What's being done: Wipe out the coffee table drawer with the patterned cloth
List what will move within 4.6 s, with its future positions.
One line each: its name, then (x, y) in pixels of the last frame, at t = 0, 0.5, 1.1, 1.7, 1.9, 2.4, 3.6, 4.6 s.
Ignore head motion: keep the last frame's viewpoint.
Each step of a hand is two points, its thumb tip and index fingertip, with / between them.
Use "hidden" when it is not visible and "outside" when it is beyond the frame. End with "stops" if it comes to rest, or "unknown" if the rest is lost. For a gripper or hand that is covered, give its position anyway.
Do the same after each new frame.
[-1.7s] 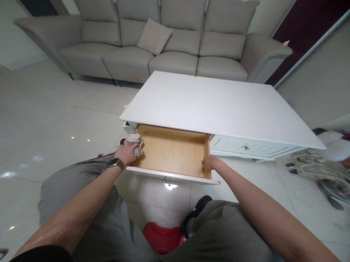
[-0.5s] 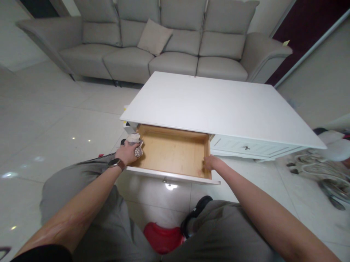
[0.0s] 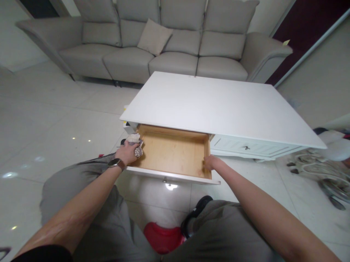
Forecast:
patterned beige and brown cloth: (135, 143) (135, 143) (135, 144) (135, 144) (135, 144) (135, 144) (144, 137) hidden
left hand: (140, 153)/(138, 146) (140, 153)/(138, 146) (139, 154)/(138, 146) (139, 154)/(138, 147) (139, 154)/(138, 147) (139, 154)/(138, 146) (137, 144)/(144, 137) unknown

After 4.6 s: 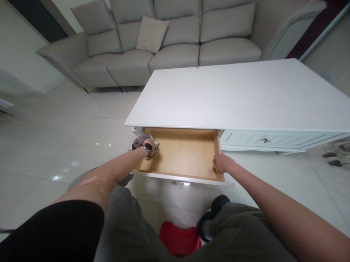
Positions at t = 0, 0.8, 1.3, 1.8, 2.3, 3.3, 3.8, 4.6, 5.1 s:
patterned beige and brown cloth: hidden hidden hidden (173, 135) (211, 138) (211, 166) (168, 152) (175, 139) (202, 144)
right hand: (216, 164)/(217, 161) (215, 165)/(215, 161) (215, 164)/(215, 160) (216, 163)/(215, 159) (216, 164)/(214, 157) (217, 153)/(216, 151) (216, 155)/(216, 152) (212, 163)/(210, 154) (208, 161)/(211, 151)

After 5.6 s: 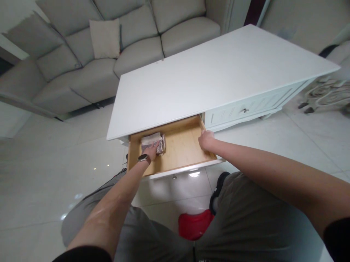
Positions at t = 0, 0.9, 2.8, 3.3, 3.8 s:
patterned beige and brown cloth: (154, 143) (194, 139) hidden (196, 150) (151, 153)
left hand: (153, 153)/(159, 142) (198, 149)/(203, 146) unknown

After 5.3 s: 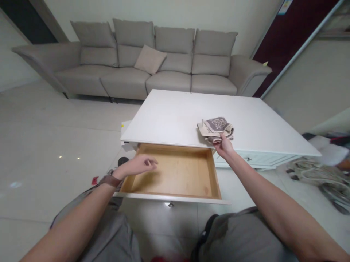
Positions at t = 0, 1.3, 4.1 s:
wooden drawer with white front: (173, 175) (174, 159) (176, 153)
left hand: (159, 166)/(159, 164) (162, 171)/(166, 171) unknown
right hand: (219, 132)/(217, 131) (206, 178)/(201, 173) (194, 151)/(196, 148)

